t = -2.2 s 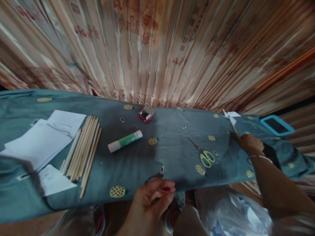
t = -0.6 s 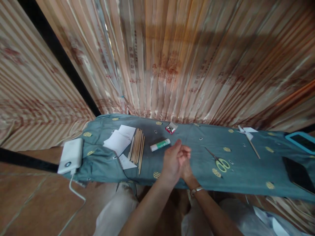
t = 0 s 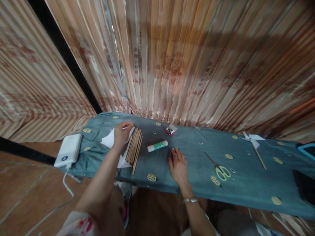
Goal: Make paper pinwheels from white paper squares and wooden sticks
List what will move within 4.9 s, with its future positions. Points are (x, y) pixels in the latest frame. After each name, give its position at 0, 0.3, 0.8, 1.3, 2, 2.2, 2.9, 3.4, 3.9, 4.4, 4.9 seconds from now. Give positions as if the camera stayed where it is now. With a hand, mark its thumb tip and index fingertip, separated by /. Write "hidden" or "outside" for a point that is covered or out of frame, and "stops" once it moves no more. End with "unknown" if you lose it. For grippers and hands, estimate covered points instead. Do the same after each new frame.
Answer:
white paper square: (112, 140) (112, 140) (115, 140) (117, 139) (117, 140) (118, 140) (119, 139) (181, 169) (182, 170) (184, 163) (185, 170)
left hand: (133, 124)/(133, 125) (127, 140)/(124, 137) (122, 144)/(122, 141) (119, 141)/(119, 141) (120, 140)/(118, 141) (121, 139)/(118, 141) (122, 133)/(120, 135) (182, 180)/(185, 183) (183, 184)/(185, 184) (176, 160)/(176, 161) (179, 166)/(178, 161)

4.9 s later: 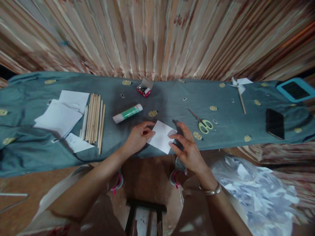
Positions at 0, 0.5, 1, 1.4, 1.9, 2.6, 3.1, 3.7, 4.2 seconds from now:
white paper square: (162, 136) (161, 137) (159, 132) (158, 132) (157, 131) (157, 131) (159, 130) (159, 132) (157, 133)
left hand: (155, 133)/(155, 127) (154, 133)/(154, 130) (154, 142)/(156, 141) (152, 136)/(155, 130) (159, 155)/(164, 140) (159, 155)/(162, 139) (156, 153)/(161, 138) (142, 152)/(145, 144) (145, 145)/(146, 138)
right hand: (173, 144)/(169, 138) (170, 146)/(167, 144) (166, 136)/(166, 136) (164, 130)/(165, 131) (164, 129)/(165, 130) (164, 129)/(165, 131) (165, 130)/(170, 121) (177, 129)/(176, 123) (165, 133)/(166, 132)

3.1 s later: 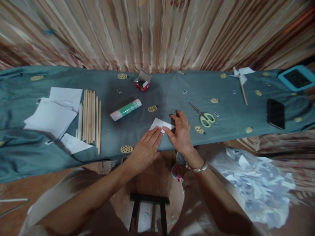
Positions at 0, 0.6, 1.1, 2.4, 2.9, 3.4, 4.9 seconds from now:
left hand: (158, 150)/(162, 135) (143, 150)/(145, 142) (146, 143)/(147, 136) (157, 142)/(158, 140) (152, 138)/(155, 133) stops
right hand: (166, 126)/(171, 116) (178, 125)/(176, 118) (166, 129)/(167, 128) (171, 138)/(167, 139) (167, 132)/(167, 126) stops

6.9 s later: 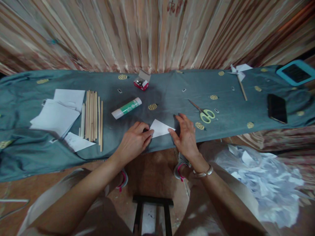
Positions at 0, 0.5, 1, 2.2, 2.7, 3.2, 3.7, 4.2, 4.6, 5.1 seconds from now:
white paper square: (159, 129) (161, 127) (158, 130) (155, 123) (156, 113) (150, 102) (157, 106) (168, 113) (154, 98) (144, 95)
green-handled scissors: (202, 112) (202, 112) (202, 112) (202, 112) (200, 111) (190, 113) (186, 107) (192, 104) (180, 111) (159, 129)
left hand: (151, 136)/(153, 133) (153, 138)/(163, 135) (138, 146)/(148, 142) (155, 125)/(151, 132) (151, 115)/(147, 120) (146, 104)/(142, 112) (154, 109)/(150, 115) (165, 109)/(162, 111) (155, 96)/(152, 100) (143, 95)/(142, 96)
right hand: (170, 128)/(175, 116) (175, 127)/(178, 118) (176, 127)/(178, 118) (170, 126)/(167, 125) (207, 116)/(205, 111) (193, 117)/(193, 113) (188, 104)/(180, 103) (181, 107)/(183, 102) (179, 112)/(170, 111) (155, 142)/(150, 134)

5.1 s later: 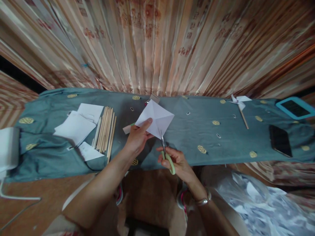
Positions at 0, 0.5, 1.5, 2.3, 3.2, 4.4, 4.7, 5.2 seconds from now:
white paper square: (155, 119) (157, 120) (157, 120) (158, 121) (159, 123) (161, 128) (169, 142) (173, 134)
green-handled scissors: (164, 149) (164, 151) (164, 149) (165, 149) (165, 148) (191, 140) (194, 141) (195, 139)
left hand: (155, 119)/(153, 119) (156, 121)/(155, 120) (156, 120)/(155, 120) (159, 122)/(156, 122) (160, 123)/(158, 123) (161, 128)/(159, 126) (170, 139)/(169, 138) (181, 144)/(179, 143)
right hand: (161, 162)/(156, 153) (161, 161)/(155, 153) (158, 162)/(157, 154) (158, 159)/(158, 153) (158, 158)/(159, 153) (182, 143)/(180, 139) (181, 147)/(184, 139) (181, 143)/(186, 137)

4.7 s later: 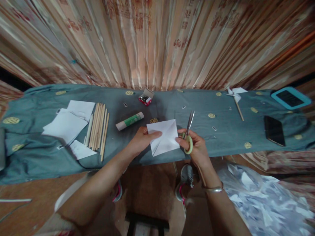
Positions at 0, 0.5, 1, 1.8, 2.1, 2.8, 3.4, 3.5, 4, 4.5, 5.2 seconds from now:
white paper square: (163, 137) (167, 128) (166, 127) (152, 112) (151, 112) (157, 116) stops
green-handled scissors: (188, 134) (189, 132) (185, 133) (171, 142) (160, 149) (161, 146) stops
left hand: (164, 134)/(163, 132) (174, 137)/(173, 137) (169, 134)/(166, 133) (155, 120)/(151, 116) (154, 120)/(149, 116) (157, 123)/(155, 121) stops
right hand: (175, 141)/(179, 133) (174, 137)/(181, 131) (173, 137)/(178, 133) (164, 146)/(162, 143) (154, 158)/(153, 153) (155, 153)/(152, 149) (156, 152)/(153, 150) (156, 152)/(153, 150) (156, 153)/(152, 150) (155, 152)/(152, 150) (153, 154)/(152, 150)

